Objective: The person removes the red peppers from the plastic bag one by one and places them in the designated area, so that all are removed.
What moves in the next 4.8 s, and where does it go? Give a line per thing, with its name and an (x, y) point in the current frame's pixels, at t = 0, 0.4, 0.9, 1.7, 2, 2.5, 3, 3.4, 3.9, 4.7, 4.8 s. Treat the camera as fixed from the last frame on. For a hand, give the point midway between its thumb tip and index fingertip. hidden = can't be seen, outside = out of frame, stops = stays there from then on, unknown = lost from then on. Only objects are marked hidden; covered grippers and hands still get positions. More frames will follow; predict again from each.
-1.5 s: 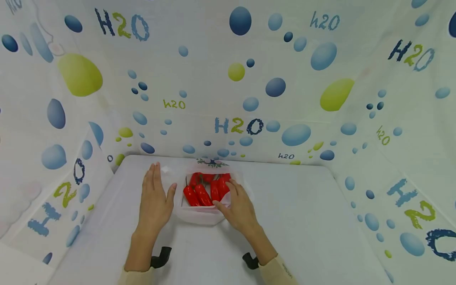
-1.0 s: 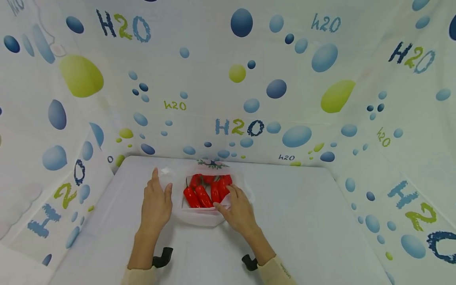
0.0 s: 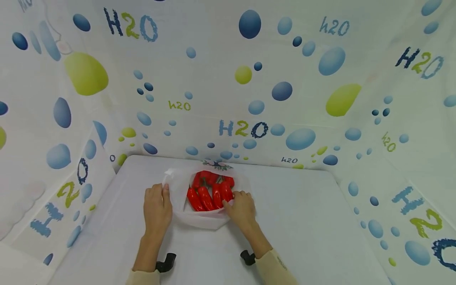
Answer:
red pepper: (227, 191) (227, 193) (227, 192) (228, 188) (229, 187) (231, 186) (234, 185) (241, 182) (250, 182) (261, 184) (262, 185)
right hand: (223, 198) (223, 200) (224, 200) (225, 197) (225, 195) (227, 192) (230, 190) (236, 187) (244, 188) (257, 189) (257, 189)

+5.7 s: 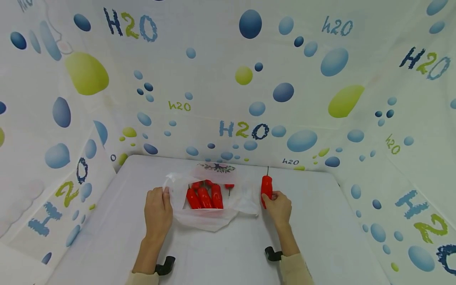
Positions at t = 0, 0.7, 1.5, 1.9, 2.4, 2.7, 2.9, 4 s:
right hand: (262, 194) (262, 194) (261, 194) (262, 195) (264, 189) (263, 186) (261, 185) (240, 191)

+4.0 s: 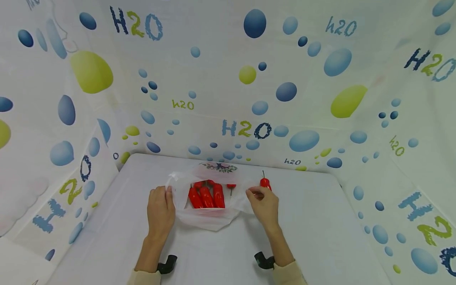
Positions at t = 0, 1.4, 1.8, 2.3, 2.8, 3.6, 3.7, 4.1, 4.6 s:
right hand: (242, 191) (222, 200) (220, 202) (216, 205) (215, 209) (216, 208) (216, 208) (216, 204) (220, 202)

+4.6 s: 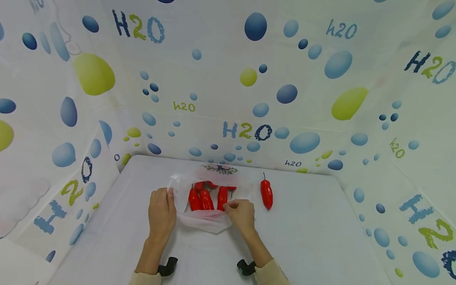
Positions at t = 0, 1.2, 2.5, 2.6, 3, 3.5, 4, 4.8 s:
red pepper: (222, 199) (223, 198) (231, 193) (233, 193) (241, 192) (251, 190) (260, 188) (270, 189)
right hand: (220, 204) (220, 205) (229, 200) (230, 200) (238, 199) (248, 196) (258, 195) (267, 195)

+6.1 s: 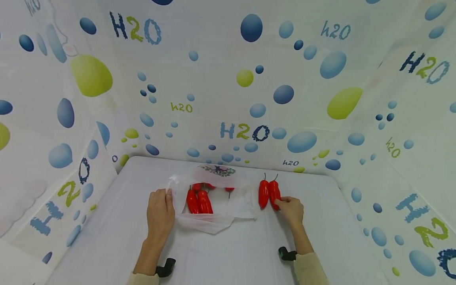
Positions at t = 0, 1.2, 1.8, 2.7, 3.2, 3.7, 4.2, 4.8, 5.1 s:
right hand: (274, 200) (271, 193) (255, 189) (225, 195) (214, 199) (206, 205) (202, 211) (202, 215) (204, 215)

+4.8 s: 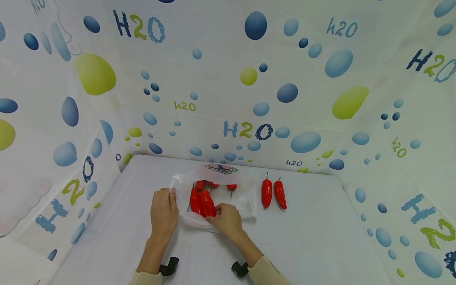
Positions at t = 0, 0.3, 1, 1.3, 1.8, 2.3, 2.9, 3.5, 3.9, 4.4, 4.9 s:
red pepper: (207, 203) (207, 204) (207, 203) (210, 202) (216, 197) (225, 193) (238, 191) (248, 188) (255, 187) (262, 188) (262, 192)
right hand: (205, 215) (207, 214) (208, 212) (209, 210) (215, 206) (223, 201) (235, 198) (246, 196) (252, 194) (259, 195) (260, 198)

